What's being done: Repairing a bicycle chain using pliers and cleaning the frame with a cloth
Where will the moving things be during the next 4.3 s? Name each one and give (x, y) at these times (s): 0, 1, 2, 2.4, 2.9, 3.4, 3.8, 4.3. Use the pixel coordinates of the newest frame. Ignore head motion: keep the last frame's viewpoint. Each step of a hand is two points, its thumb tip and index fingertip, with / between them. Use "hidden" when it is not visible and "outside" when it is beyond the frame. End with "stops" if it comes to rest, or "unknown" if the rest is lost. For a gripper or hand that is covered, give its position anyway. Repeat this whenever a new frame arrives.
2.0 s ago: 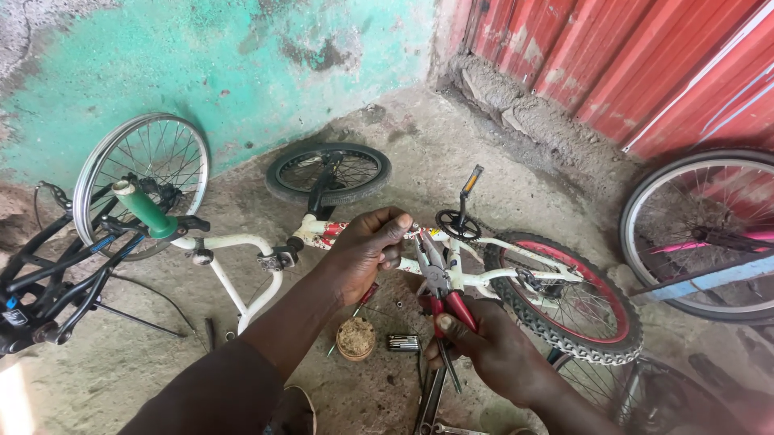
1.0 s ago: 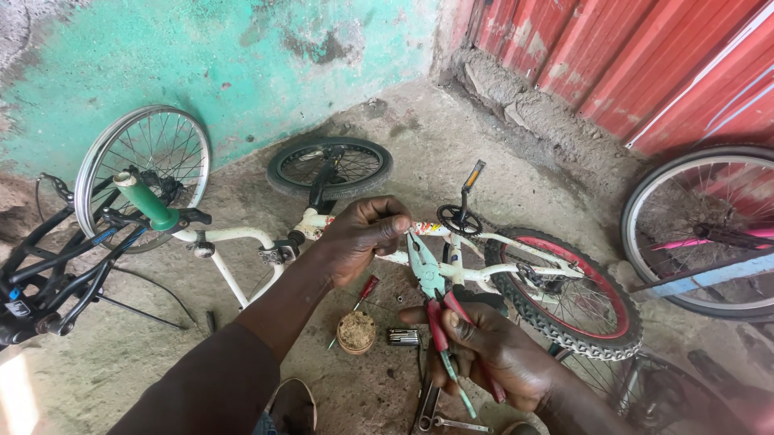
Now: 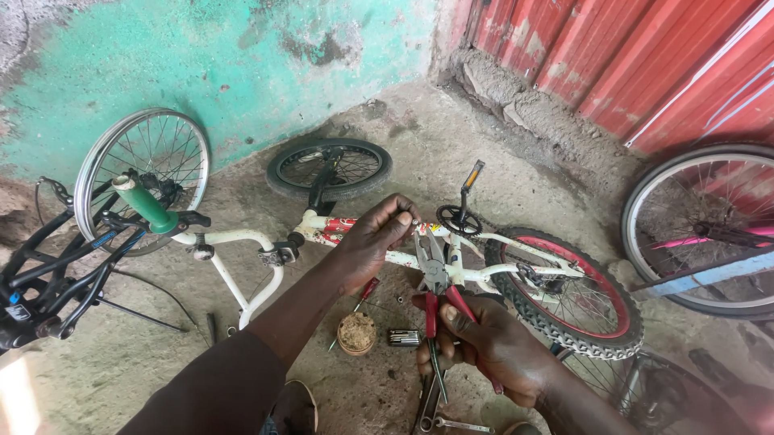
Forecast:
red-handled pliers: (437, 278) (434, 287) (451, 272) (451, 262) (456, 255) (457, 263) (460, 268) (476, 252)
small metal chain link: (416, 226) (409, 240) (406, 228) (407, 230) (412, 228) (411, 237) (414, 242) (399, 210)
left hand: (409, 221)/(415, 225) (406, 236)/(405, 240) (399, 230)/(403, 224) (402, 235)/(397, 233) (406, 232)/(396, 233) (406, 243)/(395, 242) (408, 249)/(400, 248) (394, 217)/(390, 215)
right hand: (445, 305)/(416, 303) (459, 307)/(417, 319) (468, 291)/(468, 252) (476, 281)/(476, 239) (478, 276)/(482, 237) (477, 281)/(479, 242) (480, 286)/(481, 258) (468, 289)/(466, 299)

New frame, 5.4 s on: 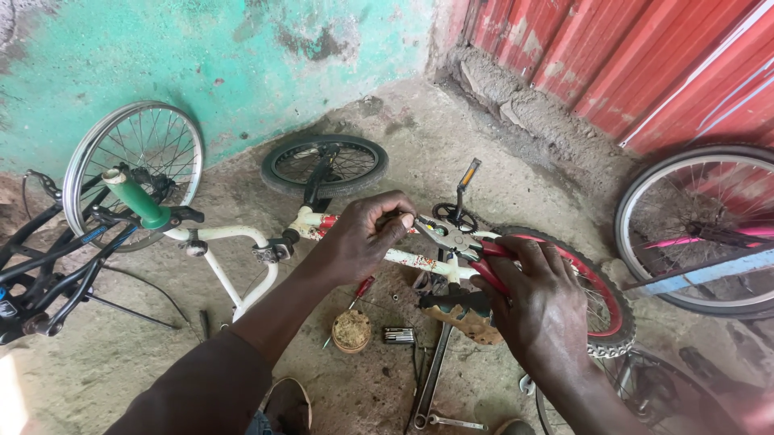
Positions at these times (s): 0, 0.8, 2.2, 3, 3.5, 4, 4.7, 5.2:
red-handled pliers: (463, 245) (465, 257) (409, 361) (425, 353) stops
small metal chain link: (416, 220) (422, 225) hidden (488, 256) (488, 255) (498, 260) (504, 250) (589, 316)
left hand: (414, 222)/(412, 231) (414, 230)/(411, 239) (444, 305)/(442, 309) (480, 252)/(481, 252) (479, 251)/(479, 253) (489, 253)/(491, 258) (497, 252)/(495, 261) (581, 311)/(587, 320)
right hand: (476, 279)/(486, 258) (478, 283)/(483, 280) (429, 344)/(438, 334) (490, 260)/(494, 254) (492, 262)/(493, 256) (504, 267)/(510, 257) (510, 264)/(515, 259) (611, 338)/(597, 309)

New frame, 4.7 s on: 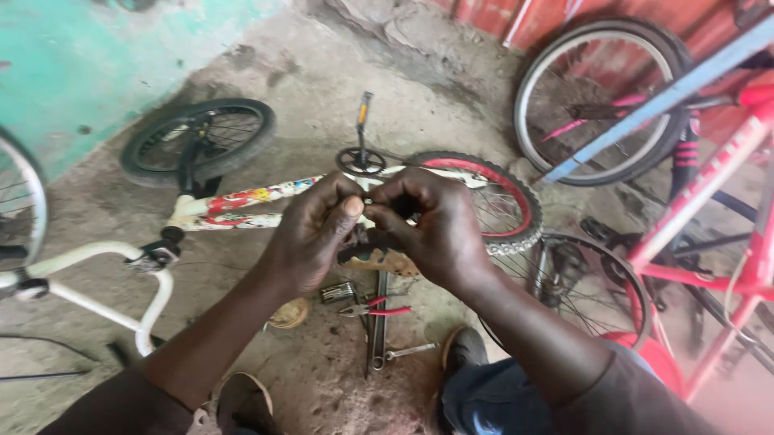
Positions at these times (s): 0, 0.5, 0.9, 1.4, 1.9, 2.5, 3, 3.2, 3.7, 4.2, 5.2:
small metal chain link: (365, 202) (485, 239) (501, 273) (506, 342) (510, 385) (489, 305) (413, 6) (132, 41) hidden hidden hidden
dirty yellow cloth: hidden (588, 420) (588, 420) (588, 420) (573, 426) (606, 336) (499, 179) (271, 228) (148, 332) (249, 300) (324, 346)
left hand: (361, 205)/(366, 214) (476, 236)/(484, 243) (495, 268)/(501, 272) (506, 350)/(507, 356) (509, 384)/(509, 380) (584, 287)/(597, 299) (411, 16)/(432, 29) (127, 52)/(168, 64) outside (201, 185)/(220, 178) (307, 294)/(323, 274)
right hand: (370, 217)/(374, 210) (497, 260)/(486, 232) (519, 307)/(513, 293) (536, 344)/(538, 349) (511, 392)/(514, 379) (621, 289)/(614, 288) (491, 121)/(490, 127) (321, 109)/(346, 179) (224, 271)/(238, 313) (280, 255)/(290, 288) (335, 278)/(319, 278)

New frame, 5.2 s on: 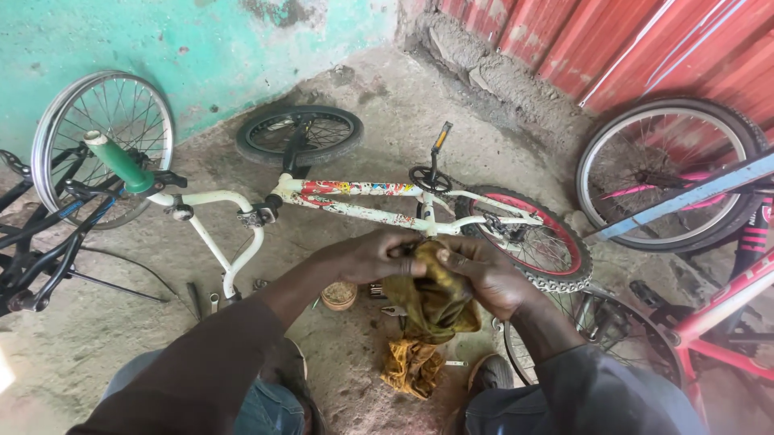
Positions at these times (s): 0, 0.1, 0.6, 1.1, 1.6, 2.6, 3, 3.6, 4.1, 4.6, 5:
dirty yellow cloth: (429, 302) (433, 298) (377, 281) (386, 280) (400, 293) (411, 272) (386, 285) (431, 293) (414, 315) (422, 302) (423, 290)
left hand: (417, 262)/(423, 253) (407, 275)/(415, 246) (397, 207)/(405, 217) (385, 198)/(386, 207) (418, 260)/(409, 235) (401, 235)/(398, 229) (399, 200)/(399, 206) (360, 251)/(359, 259) (345, 277)/(348, 277) (363, 205)/(365, 217) (422, 210)/(427, 219)
right hand: (442, 254)/(425, 253) (449, 253)/(438, 256) (434, 248)/(436, 246) (421, 260)/(420, 264) (467, 209)/(459, 219) (500, 192)/(507, 185) (400, 255)/(395, 250) (465, 250)/(458, 240) (431, 297)/(430, 291) (430, 271)/(420, 268) (434, 233)/(432, 231)

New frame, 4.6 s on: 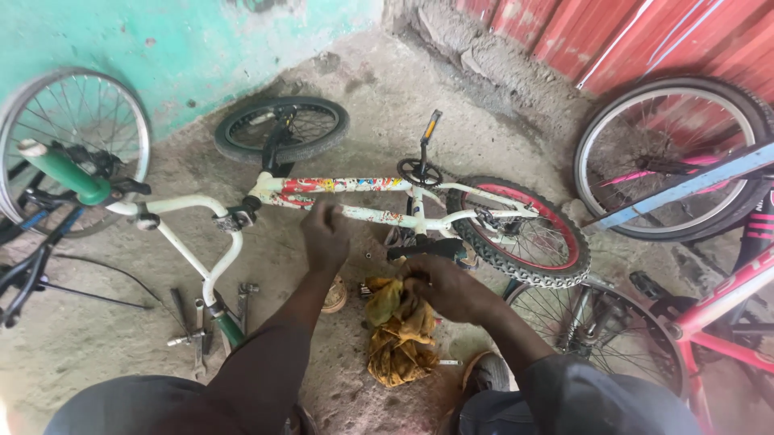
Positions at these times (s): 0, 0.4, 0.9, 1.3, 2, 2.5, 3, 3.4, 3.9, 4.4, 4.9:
dirty yellow cloth: (400, 326) (393, 310) (366, 293) (397, 268) (368, 271) (351, 259) (404, 283) (387, 290) (387, 283) (388, 289) (392, 316)
left hand: (340, 211)/(344, 223) (398, 222)/(405, 230) (302, 163)/(297, 174) (278, 125)/(284, 142) (375, 141)/(378, 161) (319, 116)/(312, 126) (404, 195)/(397, 229) (403, 192)/(381, 195) (372, 158)/(358, 172) (393, 174)/(385, 188) (232, 181)/(190, 171)
right hand: (412, 286)/(402, 282) (414, 245)/(412, 243) (375, 370)/(381, 369) (531, 244)/(532, 246) (384, 258)/(384, 246) (372, 280)/(378, 284) (423, 222)/(422, 242) (393, 249)/(414, 271) (410, 250)/(421, 262) (380, 238)/(400, 255) (517, 311)/(511, 319)

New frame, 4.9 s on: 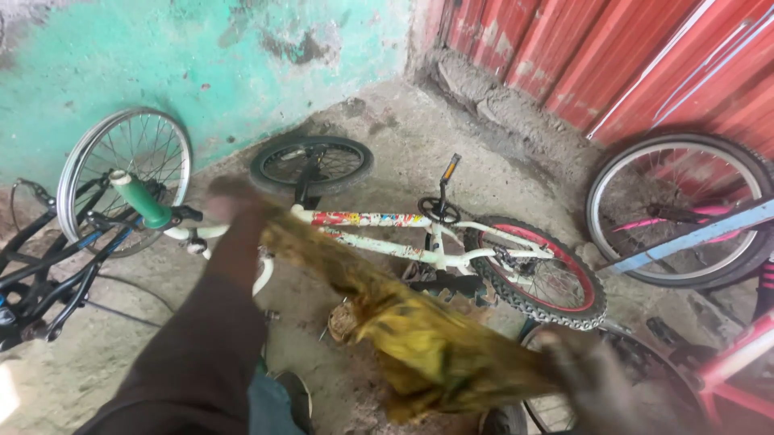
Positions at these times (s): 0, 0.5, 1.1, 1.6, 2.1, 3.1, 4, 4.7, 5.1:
dirty yellow cloth: (417, 338) (444, 309) (449, 301) (413, 343) (393, 334) (441, 314) (422, 315) (450, 283) (401, 289)
left hand: (271, 205)/(235, 194) (351, 184)/(333, 191) (432, 227)/(434, 241) (418, 230)/(412, 230) (316, 183)/(309, 190) (423, 293)/(423, 275) (450, 280)/(444, 270) (404, 267)/(406, 266) (407, 247)/(414, 247)
right hand: (542, 336)/(536, 345) (505, 314)/(512, 311) (526, 229)/(490, 246) (424, 284)/(432, 324) (470, 396)/(467, 402) (577, 278)/(538, 288) (459, 237)/(455, 255) (549, 234)/(561, 259) (469, 286)/(476, 283)

